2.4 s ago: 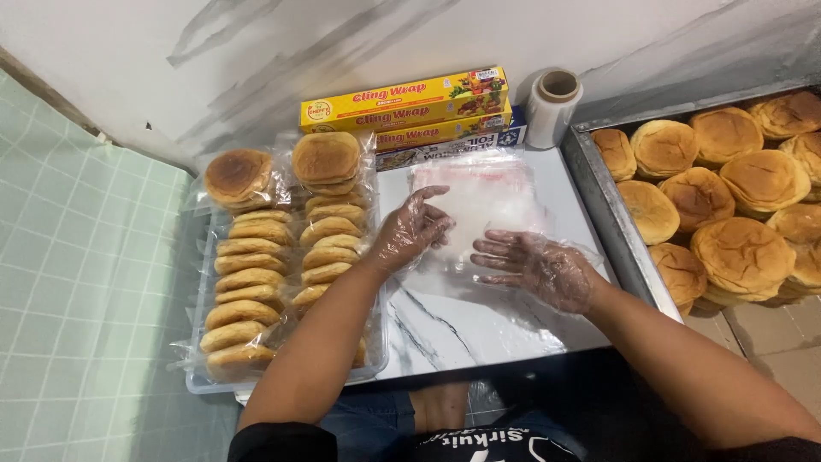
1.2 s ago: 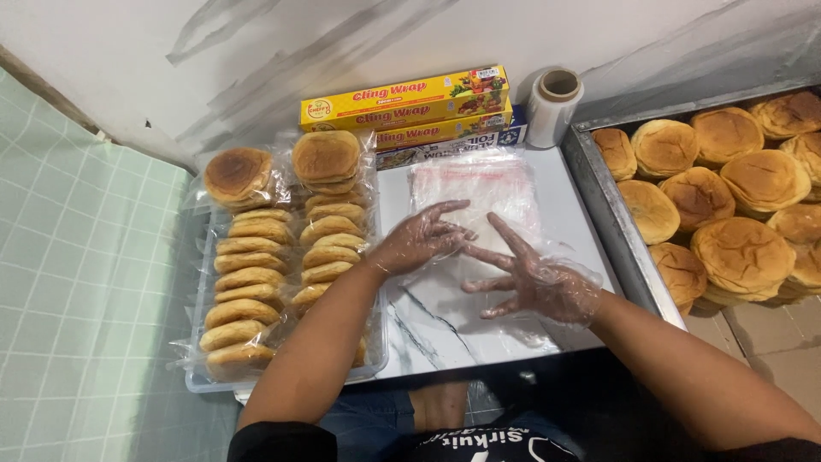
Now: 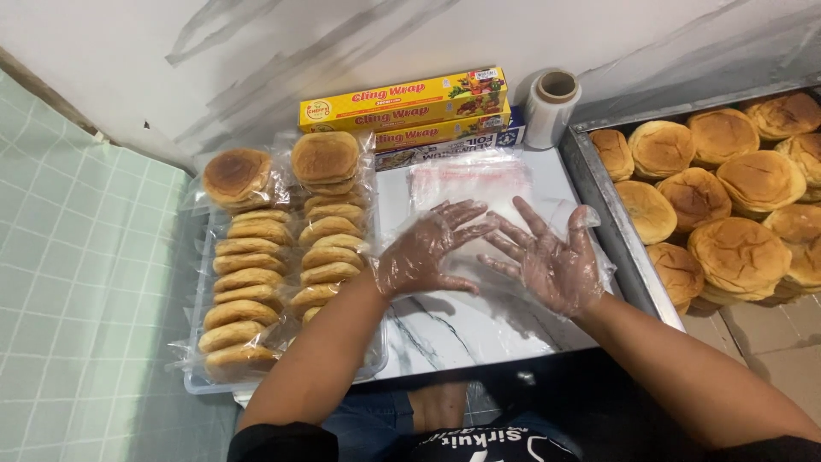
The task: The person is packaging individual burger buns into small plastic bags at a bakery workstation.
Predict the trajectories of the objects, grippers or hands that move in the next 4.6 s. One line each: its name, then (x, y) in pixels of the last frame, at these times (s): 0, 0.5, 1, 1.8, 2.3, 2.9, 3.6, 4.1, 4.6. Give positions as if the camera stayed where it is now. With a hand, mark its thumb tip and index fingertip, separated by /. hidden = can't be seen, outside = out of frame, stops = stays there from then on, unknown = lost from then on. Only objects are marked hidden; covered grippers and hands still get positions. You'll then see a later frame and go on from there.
small clear plastic bag: (472, 246) (471, 243) (470, 241) (473, 241) (473, 237) (478, 228) (485, 220) (480, 220) (476, 222)
left hand: (480, 295)/(495, 227) (464, 252)/(479, 226) (475, 263)/(486, 230) (475, 259)/(454, 242) (477, 227)/(472, 215) (454, 225)/(468, 207) (453, 227)/(463, 202) (457, 224)/(457, 210) (445, 224)/(453, 202)
right hand: (589, 209)/(516, 197) (505, 266)/(479, 238) (484, 272)/(470, 239) (479, 291)/(464, 254) (476, 290)/(475, 257) (503, 276)/(499, 250) outside unknown

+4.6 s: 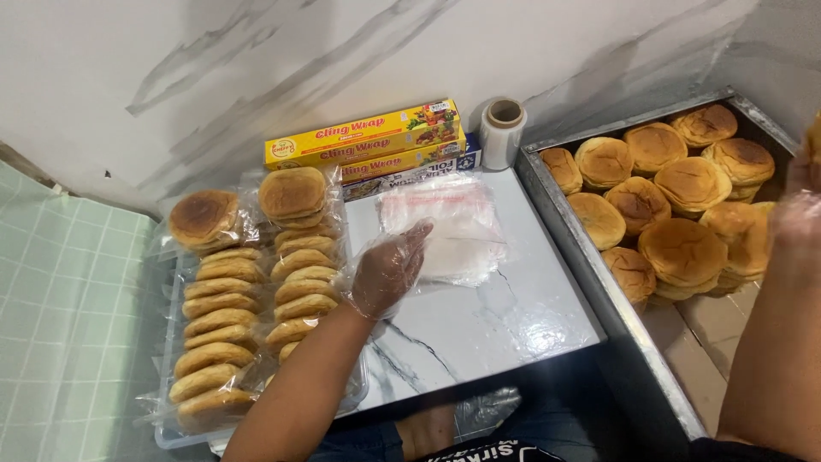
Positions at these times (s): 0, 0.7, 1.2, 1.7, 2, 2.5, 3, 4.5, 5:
golden burger bun: (813, 139) (455, 300) (471, 261) (473, 240) (473, 234) (465, 243) (462, 249) (452, 256) (444, 258)
small clear plastic bag: (449, 241) (452, 237) (459, 238) (462, 234) (465, 229) (458, 237) (457, 244) (458, 256) (455, 259)
left hand: (421, 246)/(426, 225) (424, 248)/(430, 222) (437, 252)/(451, 233) (459, 279)/(477, 258) (474, 295)/(486, 267) (417, 230)/(352, 187) (417, 224)/(393, 214) (441, 265)/(432, 230) (443, 267)/(437, 233)
right hand: outside (476, 295)/(459, 286) (495, 270)/(489, 264) (480, 269)/(484, 256) (489, 267)/(496, 263) (489, 233)/(476, 230) (492, 236)/(483, 228) (483, 250)/(488, 242) (484, 263)/(485, 252)

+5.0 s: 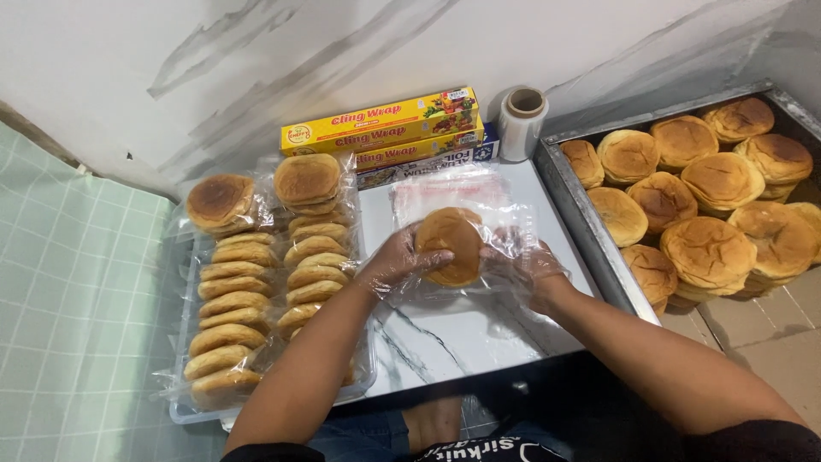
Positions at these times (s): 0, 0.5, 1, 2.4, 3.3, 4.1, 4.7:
golden burger bun: (449, 246) (431, 224) (436, 224) (463, 245) stops
small clear plastic bag: (462, 249) (441, 223) (447, 219) (463, 242) (463, 248) stops
left hand: (448, 257)/(444, 223) (439, 231)/(427, 205) (439, 234)/(430, 202) (419, 213)/(436, 218) (442, 289)/(437, 280) (429, 260)/(425, 269) (432, 259)/(418, 267)
right hand: (491, 254)/(493, 244) (502, 245)/(512, 216) (469, 246)/(474, 217) (504, 217)/(506, 222) (509, 264)/(509, 255) (508, 245)/(507, 248) (506, 247)/(511, 255)

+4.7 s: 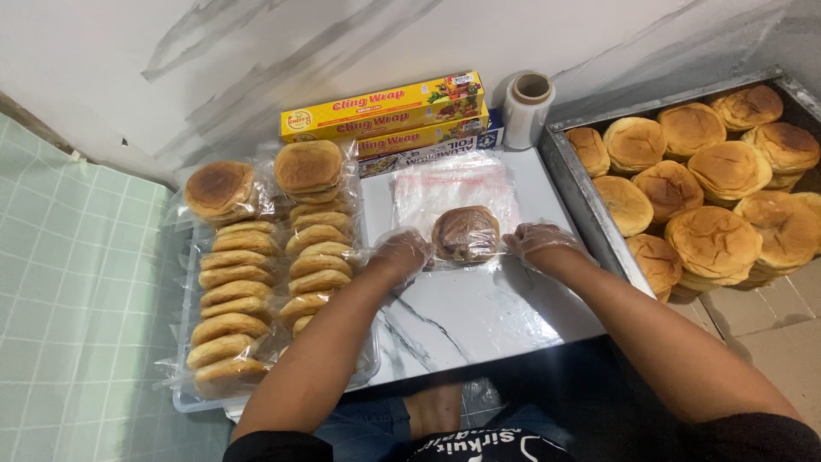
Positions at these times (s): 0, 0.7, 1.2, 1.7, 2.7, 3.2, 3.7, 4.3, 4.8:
golden burger bun: (466, 235) (459, 232) (461, 231) (463, 229) (493, 198) (451, 241) (455, 243) (453, 221) (469, 249)
small clear plastic bag: (466, 239) (458, 236) (459, 235) (462, 233) (495, 198) (451, 244) (455, 245) (454, 224) (469, 252)
left hand: (436, 247)/(421, 255) (429, 245)/(414, 252) (431, 241)/(422, 262) (466, 249)/(463, 216) (457, 244)/(420, 174) (459, 252)/(459, 232) (466, 253)/(461, 233) (461, 230)/(451, 206) (409, 192)/(442, 200)
right hand: (510, 236)/(515, 244) (472, 261)/(462, 240) (468, 265)/(458, 230) (479, 247)/(468, 219) (501, 203)/(493, 203) (479, 257)/(470, 262) (468, 251)/(476, 233) (478, 252)/(485, 211) (491, 256)/(485, 199)

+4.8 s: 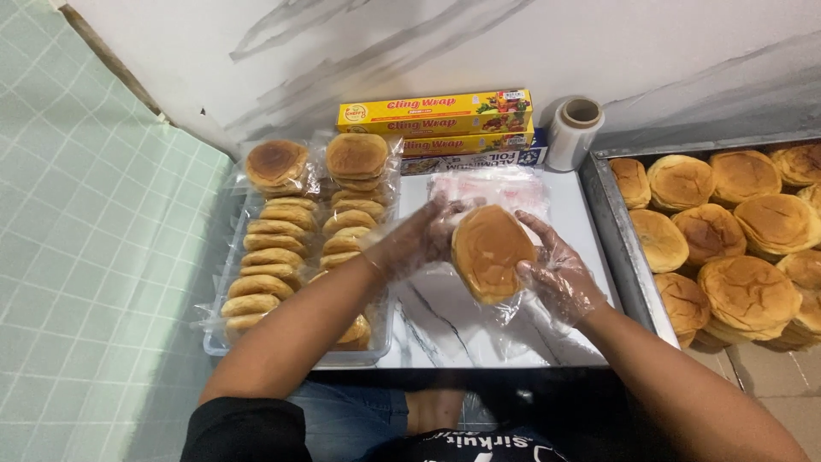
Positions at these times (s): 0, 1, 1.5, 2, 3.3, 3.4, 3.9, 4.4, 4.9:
golden burger bun: (493, 253) (259, 143) (282, 154) (289, 149) (276, 152) stops
small clear plastic bag: (493, 255) (260, 143) (282, 154) (289, 149) (276, 152) stops
left hand: (445, 188)/(475, 204) (238, 125)/(234, 131) (265, 140)/(228, 136) (304, 156)/(294, 131) (342, 147)/(315, 107) (413, 204)/(391, 144) (473, 306)/(467, 253) (471, 297)/(464, 252) (470, 290)/(464, 252)
right hand: (512, 262)/(516, 209) (542, 225)/(537, 208) (536, 228)/(530, 213) (532, 230)/(527, 215) (527, 238)/(522, 217) (528, 242)/(522, 218) (518, 260)/(513, 238) (515, 258)/(505, 245) (518, 251)/(509, 249)

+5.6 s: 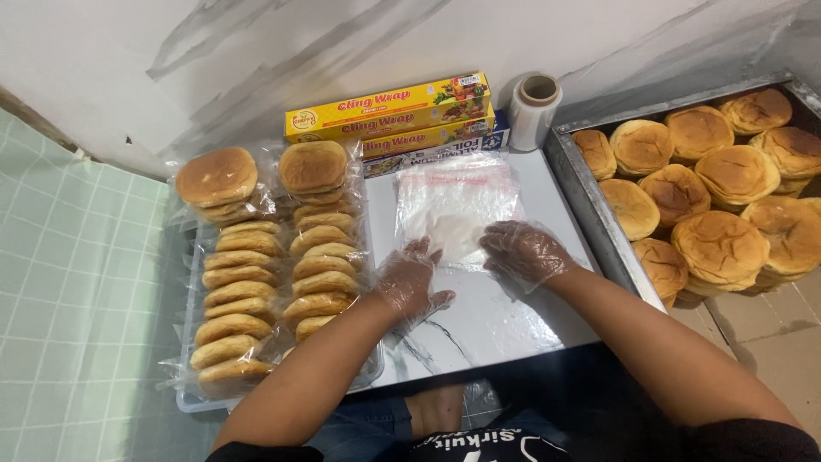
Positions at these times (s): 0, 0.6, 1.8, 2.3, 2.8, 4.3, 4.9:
small clear plastic bag: (458, 219) (458, 219) (461, 263) (469, 253) stops
left hand: (452, 296)/(439, 253) (451, 297)/(439, 254) (430, 225)/(448, 232) (442, 261)/(459, 232) (442, 259)/(459, 237) (453, 265)/(449, 247) (456, 264)/(453, 243)
right hand: (495, 248)/(485, 247) (483, 244)/(479, 235) (470, 337)/(468, 336) (501, 236)/(513, 188) (491, 257)/(487, 224) (482, 267)/(482, 233) (485, 273)/(479, 225)

